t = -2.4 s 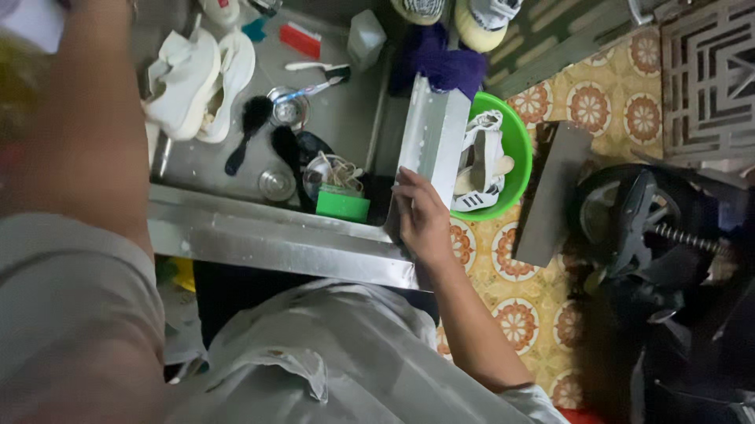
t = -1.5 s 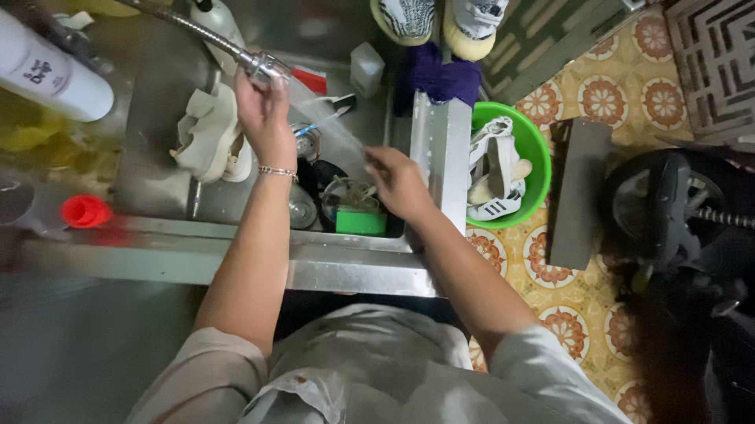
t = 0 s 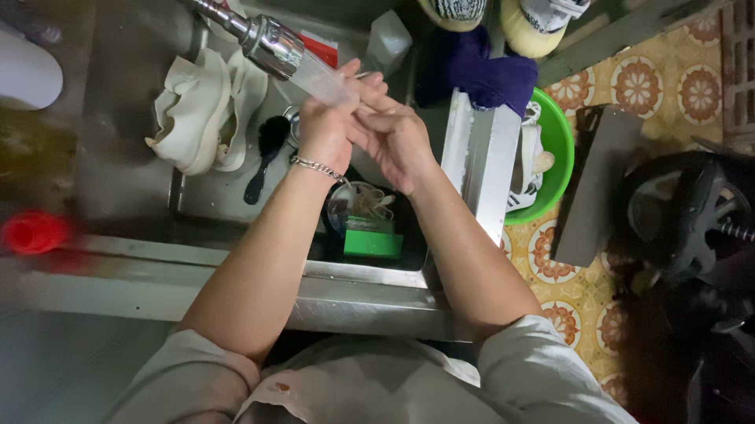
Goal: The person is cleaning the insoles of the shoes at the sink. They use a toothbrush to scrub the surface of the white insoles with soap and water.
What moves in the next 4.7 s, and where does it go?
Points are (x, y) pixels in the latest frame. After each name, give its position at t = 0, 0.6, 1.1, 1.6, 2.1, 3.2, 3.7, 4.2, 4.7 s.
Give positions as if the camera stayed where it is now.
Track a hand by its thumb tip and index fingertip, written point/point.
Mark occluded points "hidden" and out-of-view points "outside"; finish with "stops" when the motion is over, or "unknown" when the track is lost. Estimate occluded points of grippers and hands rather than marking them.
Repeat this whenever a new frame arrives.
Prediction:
left hand: (363, 97)/(360, 66) (320, 71)/(339, 58) (329, 62)/(339, 47) (340, 69)/(344, 54) (349, 70)/(348, 50) (340, 72)/(335, 49) (339, 63)/(342, 53) (308, 91)/(312, 63) (322, 84)/(318, 76)
right hand: (357, 119)/(342, 84) (332, 133)/(325, 111) (332, 115)/(324, 116) (336, 105)/(327, 109) (356, 98)/(340, 90) (344, 97)/(335, 99) (342, 107)/(332, 93) (347, 172)/(372, 175) (378, 252)/(346, 212)

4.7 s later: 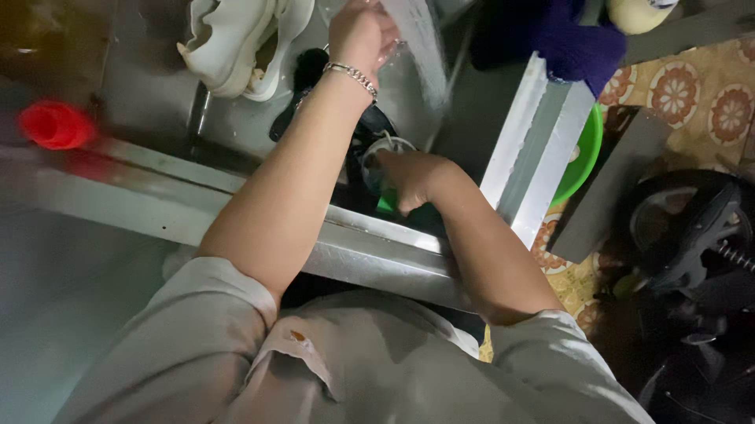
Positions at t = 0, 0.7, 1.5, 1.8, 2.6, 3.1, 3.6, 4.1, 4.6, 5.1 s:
green scrub brush: (389, 201) (453, 47) hidden hidden hidden (442, 64) (472, 47) (480, 44) (477, 45) hidden
green scrub brush: hidden (429, 93) (401, 57) (420, 54) (359, 74) stops
zebra-striped knit sneaker: outside outside outside outside outside outside outside outside outside (693, 13)
left hand: (393, 15)/(392, 3) (463, 58)/(445, 54) outside/(447, 2) (432, 9)/outside outside outside outside (391, 114)/(388, 106) outside outside
right hand: (408, 214)/(379, 166) (434, 69)/(434, 54) (392, 199)/(368, 166) (385, 193)/(387, 181) (379, 180)/(385, 177) (411, 50)/(408, 52) (449, 16)/(448, 30) (490, 12)/(467, 20) (480, 11)/(466, 28) (472, 48)/(451, 59)

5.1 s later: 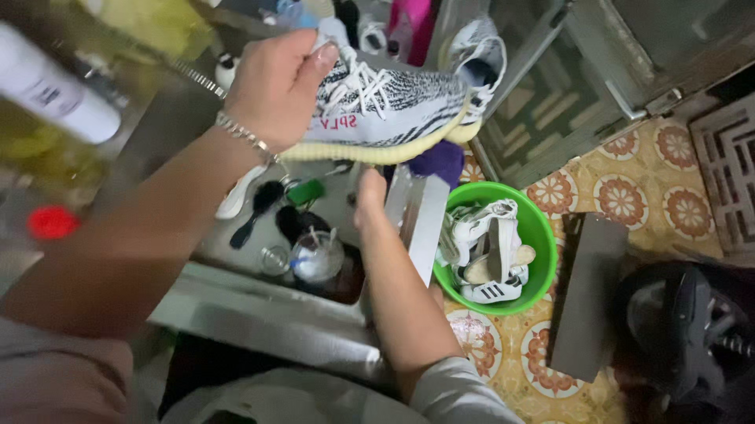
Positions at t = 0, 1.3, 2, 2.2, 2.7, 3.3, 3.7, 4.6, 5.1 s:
green scrub brush: hidden (333, 222) (276, 287) (303, 260) (287, 279) (300, 264) (287, 272) (290, 270) (317, 266)
zebra-striped knit sneaker: (366, 108) (211, 312) (222, 295) (241, 290) (233, 289) (250, 284) (250, 280) (247, 284) (262, 274)
left hand: (331, 52)/(299, 80) (262, 289)/(200, 332) (289, 297)/(285, 265) (291, 293)/(290, 276) (292, 294)/(288, 267) (293, 291)/(292, 280) (298, 290)/(293, 273) (302, 291)/(311, 275) (290, 291)/(293, 263)
right hand: (365, 163)/(364, 175) (325, 233)/(339, 206) (280, 258)/(299, 276) (311, 233)/(328, 255) (293, 251)/(305, 270) (294, 240)/(310, 261) (290, 241)/(306, 263) (294, 239)/(311, 261) (327, 240)/(342, 262)

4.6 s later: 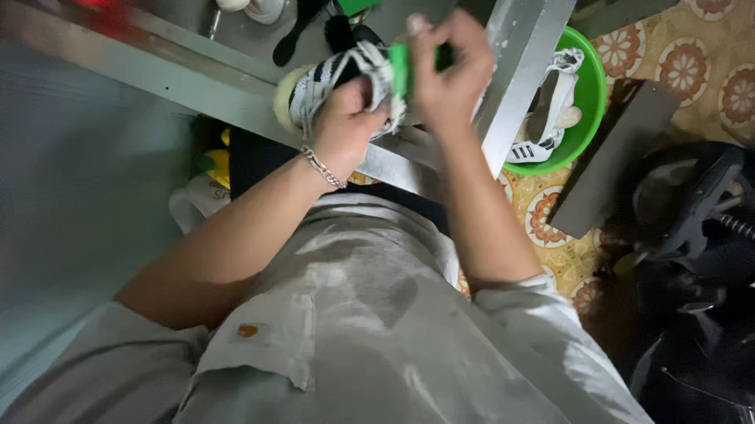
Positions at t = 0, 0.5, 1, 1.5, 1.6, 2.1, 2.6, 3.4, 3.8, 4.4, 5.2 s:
green scrub brush: (405, 67) (437, 65) (467, 19) (453, 18) (450, 18) (435, 17) (429, 31) (391, 69) (408, 74) (363, 119) (401, 49)
zebra-striped knit sneaker: (360, 77) (376, 66) (323, 57) (317, 59) (320, 66) (328, 43) (374, 68) (375, 74) (377, 71) (393, 62) (375, 78)
left hand: (399, 101)/(407, 85) (384, 101)/(385, 68) (302, 88)/(302, 79) (301, 63)/(326, 49) (304, 75)/(321, 59) (275, 50)/(311, 33) (334, 71)/(374, 58) (338, 65)/(382, 62) (345, 59)/(390, 57) (348, 54)/(385, 73) (346, 58)/(398, 54)
right hand: (419, 23)/(430, 58) (462, 28)/(464, 65) (496, 0)/(487, 2) (323, 83)/(318, 74) (301, 51)/(291, 71) (439, 35)/outside (420, 55)/(423, 18) (392, 97)/(392, 74) (403, 102)/(400, 81) (362, 151)/(361, 120) (401, 83)/(398, 56)

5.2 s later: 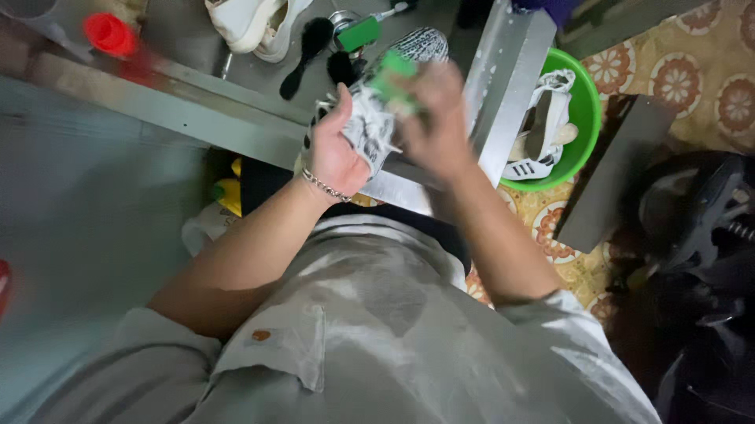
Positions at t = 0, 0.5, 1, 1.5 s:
green scrub brush: (395, 77) (418, 74) (392, 92) (362, 145)
zebra-striped knit sneaker: (373, 104) (378, 107) (375, 105) (391, 88)
left hand: (346, 87)/(393, 81) (344, 88)/(392, 82) (339, 85)/(386, 91) (340, 100)/(383, 105)
right hand: (396, 107)/(393, 83) (410, 92)/(407, 68) (387, 122)/(397, 104) (358, 173)/(357, 154)

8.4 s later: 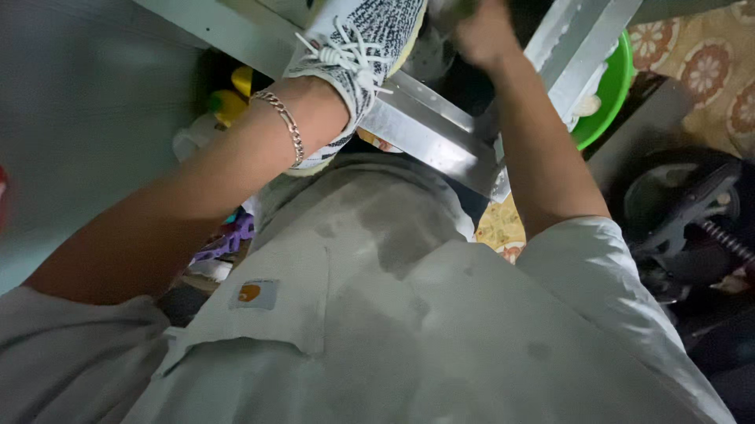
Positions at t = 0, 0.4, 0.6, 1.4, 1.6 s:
green scrub brush: (454, 9) (444, 17) (437, 21) (402, 47) (411, 30)
zebra-striped knit sneaker: (356, 53) (362, 71) (361, 67) (360, 46) (360, 46)
left hand: (351, 102)/(377, 64) (347, 120)/(372, 87) (355, 112)/(362, 85) (368, 92)/(359, 91) (351, 101)/(358, 92)
right hand: (438, 39)/(443, 41) (409, 70)/(410, 68) (407, 71)/(409, 56) (404, 65)/(406, 18) (403, 64)/(407, 6)

